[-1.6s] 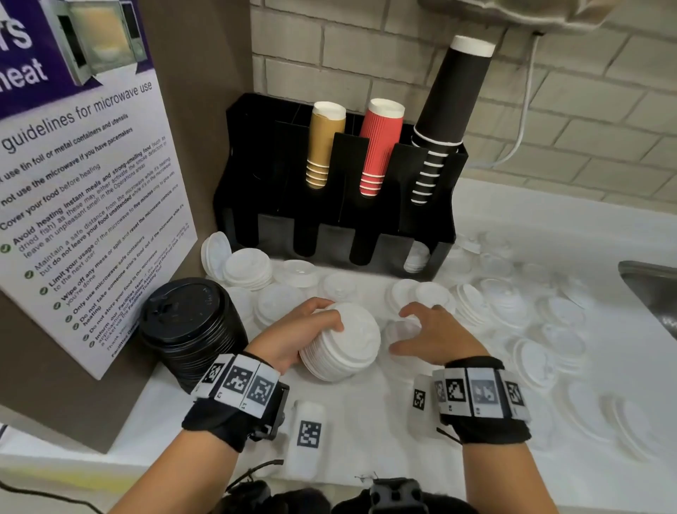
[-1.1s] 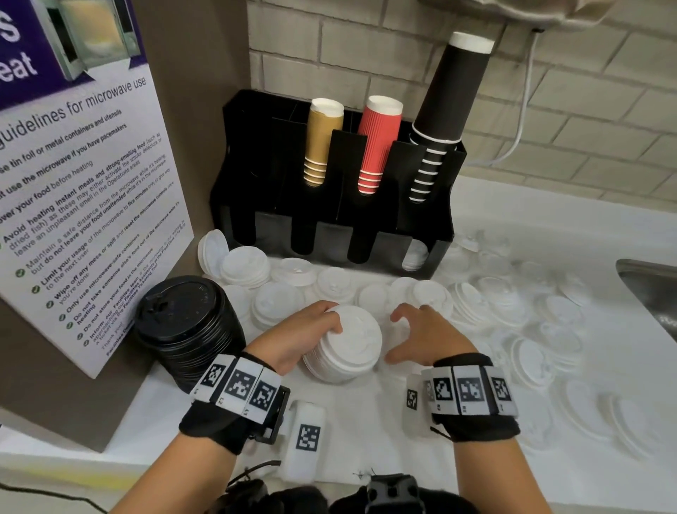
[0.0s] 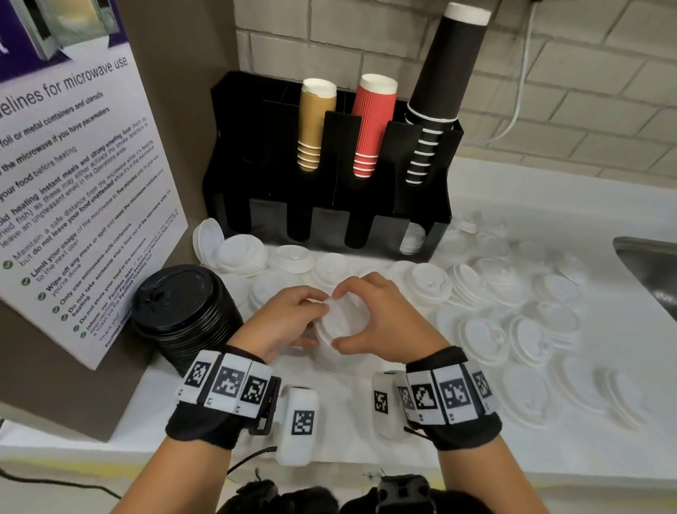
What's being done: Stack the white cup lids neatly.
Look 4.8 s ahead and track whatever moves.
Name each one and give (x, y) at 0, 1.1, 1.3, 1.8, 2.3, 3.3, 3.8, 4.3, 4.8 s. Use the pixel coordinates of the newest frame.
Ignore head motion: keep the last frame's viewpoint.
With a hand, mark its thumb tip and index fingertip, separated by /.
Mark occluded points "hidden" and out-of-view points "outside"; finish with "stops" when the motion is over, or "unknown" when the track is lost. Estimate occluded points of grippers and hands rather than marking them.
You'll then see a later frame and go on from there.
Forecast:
stack of white cup lids: (341, 337) (375, 328) stops
white cup lid: (344, 318) (377, 315) (377, 316) (376, 317) hidden hidden hidden hidden hidden
white cup lid: (451, 322) hidden hidden (428, 293) (373, 310) (378, 316) (375, 314) hidden hidden
white cup lid: (526, 394) (526, 394) (526, 394) (526, 394) (526, 394) (451, 389) (434, 339) (381, 311) (377, 314)
left hand: (326, 303)/(332, 298) (372, 361)/(367, 289) (369, 361)/(363, 293) (373, 356)/(365, 295) (370, 357)/(360, 302) (374, 349)/(370, 290) (374, 358)/(363, 287) (377, 353)/(369, 295) (378, 358)/(365, 285)
right hand: (330, 344)/(329, 293) (427, 358)/(432, 329) (427, 354)/(431, 320) (417, 312)/(432, 276) (360, 323)/(360, 288) (443, 414)/(463, 365) (425, 354)/(437, 309) (371, 329)/(375, 287) (362, 341)/(366, 289)

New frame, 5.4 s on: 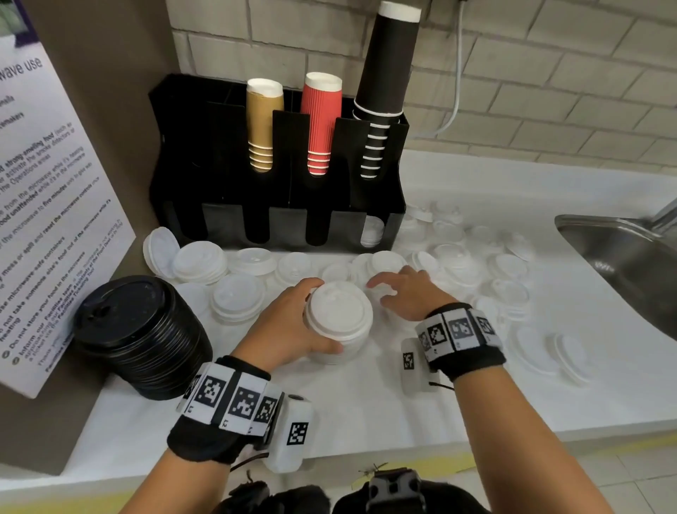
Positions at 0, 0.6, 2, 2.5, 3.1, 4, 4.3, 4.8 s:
stack of white cup lids: (338, 322) (338, 321) (337, 324) (342, 321) (357, 321) stops
white cup lid: (387, 264) (366, 268) (342, 311) (345, 305) (360, 306) hidden hidden hidden
white cup lid: hidden hidden (484, 361) (457, 336) (427, 308) (361, 302) stops
small white cup lid: hidden hidden hidden (412, 311) hidden hidden (416, 308) (403, 282)
left hand: (342, 348)/(330, 286) (334, 348)/(318, 281) (340, 349)/(329, 290) (351, 327)/(344, 275) (367, 348)/(349, 278) (370, 349)/(353, 274) (364, 350)/(351, 279) (365, 342)/(351, 281)
right hand: (385, 295)/(369, 283) (361, 277)/(356, 258) (332, 338)/(328, 294) (446, 348)/(475, 336) (413, 309)/(430, 286) (342, 326)/(348, 288) (407, 328)/(411, 290) (389, 305)/(399, 261)

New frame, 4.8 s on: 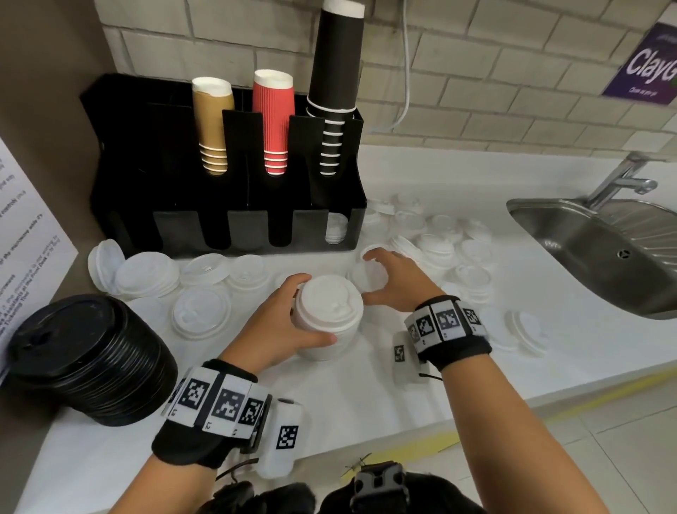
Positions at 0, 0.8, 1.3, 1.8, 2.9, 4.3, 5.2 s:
stack of white cup lids: (328, 316) (330, 316) (330, 316) (331, 315) (339, 304) (339, 296) (341, 289)
small white cup lid: (368, 276) (374, 293) (377, 303) stops
white cup lid: hidden (439, 293) (418, 292) (385, 269) (342, 285) (346, 277) hidden
white cup lid: (498, 327) (498, 327) (498, 327) (498, 327) (498, 327) (419, 272) (362, 270)
left hand: (335, 339)/(316, 279) (341, 337)/(326, 277) (341, 338)/(326, 277) (341, 336)/(318, 279) (356, 333)/(332, 260) (352, 310)/(333, 257) (360, 306)/(337, 251)
right hand: (356, 299)/(364, 255) (430, 310)/(443, 274) (413, 315)/(416, 275) (385, 276)/(387, 254) (341, 301)/(350, 263) (404, 277)/(411, 249) (334, 297)/(329, 268)

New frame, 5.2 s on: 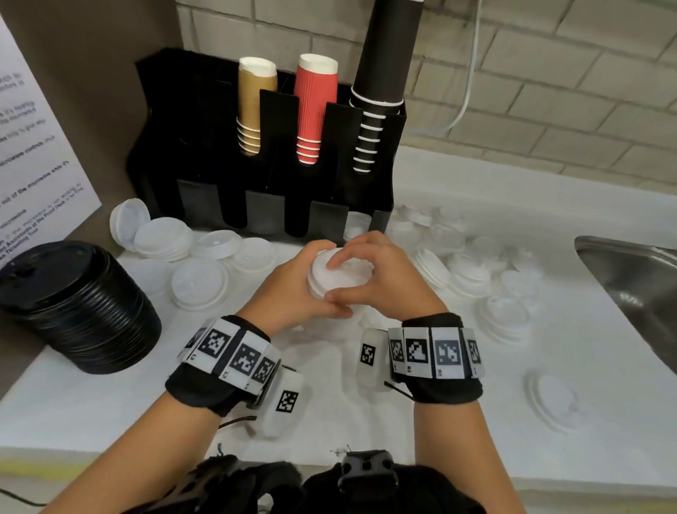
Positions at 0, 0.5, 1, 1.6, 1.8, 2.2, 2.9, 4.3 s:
white cup lid: (504, 317) (481, 310) (462, 304) (449, 303) (440, 289) (366, 254) (343, 272) (346, 270)
left hand: (351, 314)/(341, 249) (351, 312)/(341, 253) (353, 311)/(340, 252) (353, 309)/(339, 249) (352, 310)/(335, 240) (347, 310)/(327, 252) (349, 310)/(332, 256) (348, 302)/(341, 247)
right hand: (323, 297)/(325, 265) (468, 304)/(506, 274) (466, 292)/(489, 275) (494, 322)/(494, 289) (473, 293)/(481, 263) (364, 266)/(364, 241) (334, 296)/(327, 262) (394, 295)/(409, 265)

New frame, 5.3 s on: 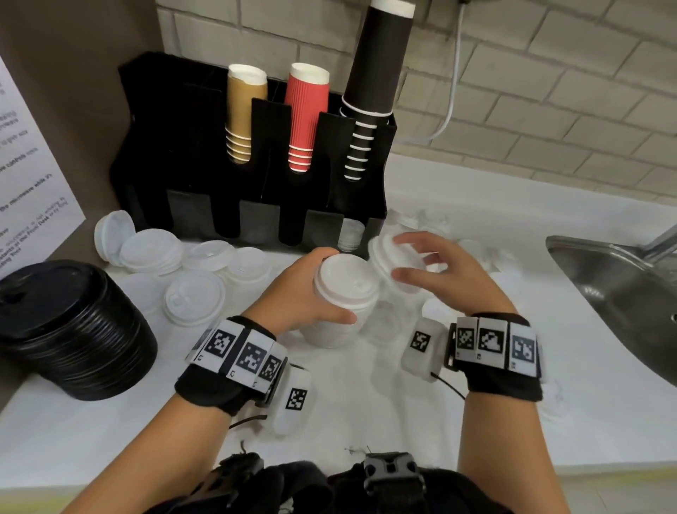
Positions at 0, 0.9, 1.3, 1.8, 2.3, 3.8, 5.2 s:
white cup lid: (394, 262) (349, 276) (349, 276) (348, 277) (348, 277) hidden hidden
white cup lid: hidden hidden hidden (437, 253) (415, 287) stops
white cup lid: hidden hidden hidden hidden (457, 258) (351, 274) hidden
left hand: (355, 318)/(345, 258) (354, 322)/(348, 246) (360, 314)/(349, 249) (353, 307)/(334, 239) (357, 312)/(339, 241) (364, 315)/(341, 235) (362, 316)/(343, 253)
right hand: (394, 273)/(395, 244) (371, 278)/(368, 241) (441, 272)/(464, 259) (434, 268)/(447, 238) (449, 266)/(462, 242) (465, 272)/(497, 269) (354, 278)/(341, 252)

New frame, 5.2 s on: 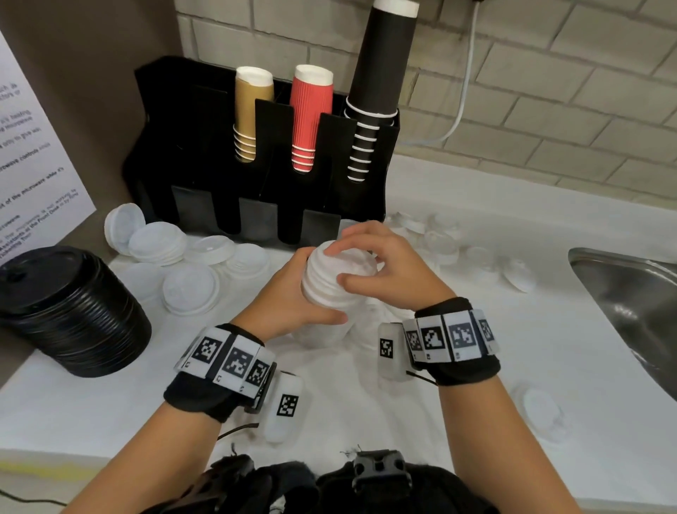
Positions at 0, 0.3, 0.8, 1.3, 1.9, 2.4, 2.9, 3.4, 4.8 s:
white cup lid: hidden (422, 262) (422, 262) (410, 252) (400, 244) (364, 245) (335, 268) (335, 263) (332, 268)
left hand: (345, 317)/(332, 253) (347, 316)/(334, 253) (348, 320)/(333, 241) (341, 316)/(324, 235) (334, 315)/(318, 236) (337, 315)/(323, 244) (338, 313)/(328, 249) (338, 316)/(328, 249) (339, 317)/(322, 239)
right hand: (338, 279)/(326, 252) (331, 295)/(321, 263) (332, 301)/(315, 271) (393, 256)/(392, 240) (392, 254)/(400, 231) (369, 259)/(369, 223) (331, 288)/(320, 248) (332, 289)/(328, 241) (399, 202)/(399, 192)

